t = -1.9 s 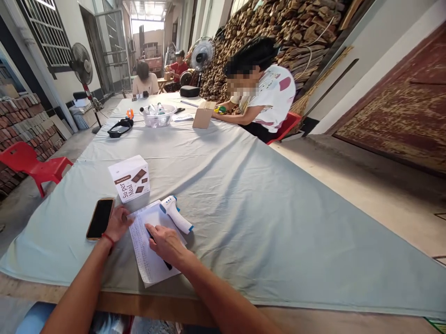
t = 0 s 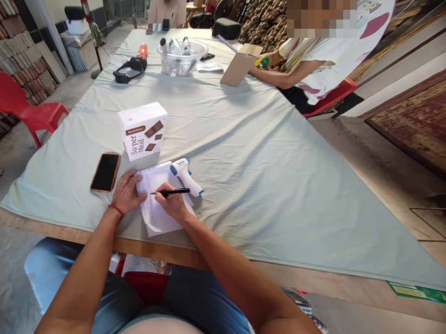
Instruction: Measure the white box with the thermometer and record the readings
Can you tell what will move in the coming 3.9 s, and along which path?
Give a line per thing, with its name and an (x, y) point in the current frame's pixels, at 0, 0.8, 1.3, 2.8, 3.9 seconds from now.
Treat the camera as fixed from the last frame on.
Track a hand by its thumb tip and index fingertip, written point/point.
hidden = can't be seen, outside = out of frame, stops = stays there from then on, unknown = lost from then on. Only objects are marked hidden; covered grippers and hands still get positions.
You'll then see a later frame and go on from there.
white and blue infrared thermometer: (186, 176) (186, 176) (186, 176) (186, 176) (181, 148)
black pen: (171, 191) (174, 190) (173, 190) (163, 196) (161, 196)
left hand: (145, 195)/(141, 180) (145, 195)/(141, 180) (145, 194)/(141, 180) (139, 189)/(136, 177) (134, 152)/(128, 150)
right hand: (158, 194)/(159, 196) (159, 193)/(160, 195) (160, 193)/(161, 195) (158, 188)/(149, 184) (175, 162)/(176, 157)

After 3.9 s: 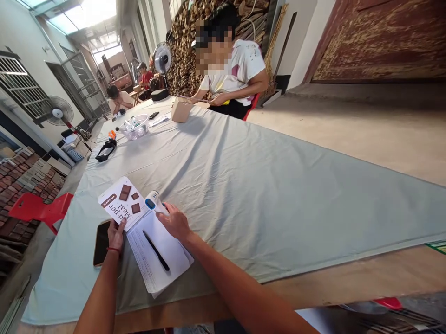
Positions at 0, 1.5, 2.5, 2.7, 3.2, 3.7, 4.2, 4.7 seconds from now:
white and blue infrared thermometer: (155, 202) (143, 212) (146, 216) (146, 220) (149, 220) (151, 220) (149, 219) (147, 222)
left hand: (125, 218)/(123, 217) (134, 225)/(129, 221) (123, 221)/(115, 218) (125, 224)/(118, 221) (132, 244)/(129, 235) (132, 243)/(130, 237) stops
right hand: (158, 213)/(159, 207) (147, 222)/(142, 217) (149, 226)/(147, 221) (149, 230)/(148, 223) (148, 230)/(151, 231) (149, 229)/(149, 229) (148, 231)/(149, 220) (146, 240)/(146, 225)

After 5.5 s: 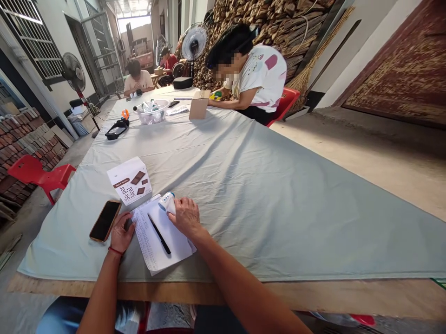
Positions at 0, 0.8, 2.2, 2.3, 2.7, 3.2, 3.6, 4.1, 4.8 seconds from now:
white and blue infrared thermometer: (169, 203) (179, 216) stops
black pen: (159, 234) (161, 224) (168, 230) (168, 231) (167, 231) (168, 231) stops
left hand: (134, 222)/(133, 216) (135, 224)/(135, 218) (152, 238)/(145, 222) stops
right hand: (171, 212)/(175, 203) (160, 219)/(149, 214) (157, 234)/(158, 236) (157, 235)/(158, 235) (157, 235)/(158, 236) stops

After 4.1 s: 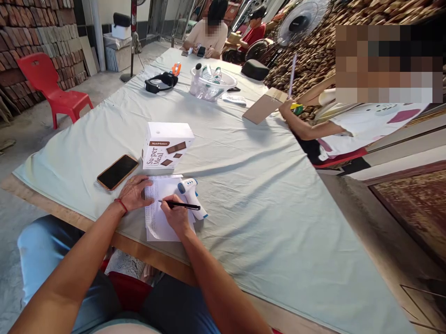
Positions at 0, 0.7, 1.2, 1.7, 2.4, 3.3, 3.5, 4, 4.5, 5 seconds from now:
white Super Meal box: (167, 146) (167, 146) (167, 146) (167, 146) (174, 138) (182, 142) (180, 142) (161, 137) (166, 148) (166, 148)
white and blue infrared thermometer: (192, 197) (192, 197) (192, 197) (186, 184) (192, 168) (186, 172) (188, 172) (208, 170) (196, 172) (199, 198)
black pen: (180, 204) (182, 204) (184, 205) (169, 207) stops
left hand: (151, 202)/(152, 186) (152, 202)/(152, 185) (151, 202)/(152, 186) (148, 189)/(146, 176) (153, 143)/(148, 144) (162, 163)/(153, 155) (161, 164)/(153, 154) (147, 153)/(136, 140) (146, 184)/(143, 171) (149, 195)/(148, 179)
right hand: (164, 202)/(164, 203) (165, 202)/(164, 203) (167, 200)/(164, 201) (179, 189)/(179, 178) (184, 177)/(178, 183) (177, 180)/(174, 181) (178, 181)/(176, 185) (196, 175)/(191, 171) (188, 180)/(190, 175) (172, 196)/(176, 189)

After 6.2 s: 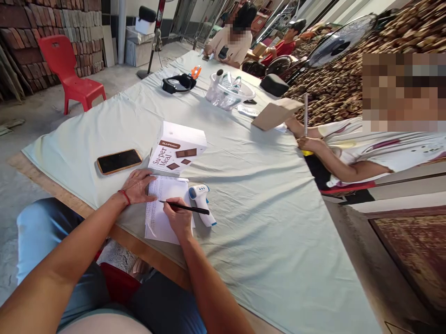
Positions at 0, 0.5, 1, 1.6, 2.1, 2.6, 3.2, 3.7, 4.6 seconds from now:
white Super Meal box: (178, 148) (178, 148) (178, 148) (178, 148) (178, 148) (178, 148) (178, 148) (181, 147) (189, 146)
white and blue infrared thermometer: (201, 203) (201, 203) (201, 203) (201, 203) (201, 203) (201, 203) (201, 203) (197, 183) (202, 176)
black pen: (185, 207) (182, 209) (181, 209) (182, 208) (182, 208) (184, 208) (171, 211) (175, 208) (175, 208)
left hand: (154, 199)/(156, 180) (154, 199)/(156, 180) (154, 199)/(156, 180) (155, 199)/(156, 180) (155, 200)/(156, 180) (155, 200)/(156, 179) (152, 187)/(150, 166) unknown
right hand: (166, 203)/(166, 203) (165, 204)/(165, 206) (165, 205)/(164, 207) (166, 205)/(166, 207) (166, 204)/(166, 207) (168, 203)/(168, 206) (174, 200)/(163, 195) (190, 191)/(198, 188) (187, 182)/(182, 190)

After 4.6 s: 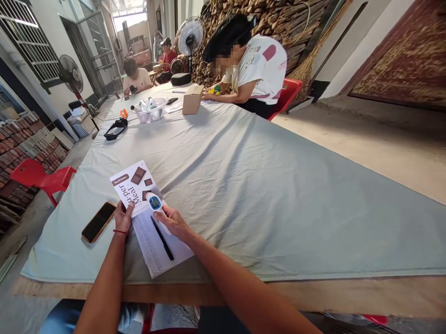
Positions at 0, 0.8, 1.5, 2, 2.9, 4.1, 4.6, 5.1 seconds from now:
white Super Meal box: (135, 187) (137, 187) (127, 181) (133, 185) stops
white and blue infrared thermometer: (155, 203) (162, 198) (162, 198) (179, 209) (183, 221) stops
black pen: (162, 238) (162, 238) (162, 238) (162, 238) (170, 231) (171, 235) stops
left hand: (135, 202)/(131, 200) (138, 207)/(129, 200) (132, 215)/(124, 205) (144, 228)/(140, 217) (158, 242)/(148, 217) stops
right hand: (153, 212)/(158, 219) (158, 208)/(158, 208) (159, 207)/(160, 202) (180, 217)/(182, 210) (162, 225)/(161, 221) (162, 239)/(163, 241) stops

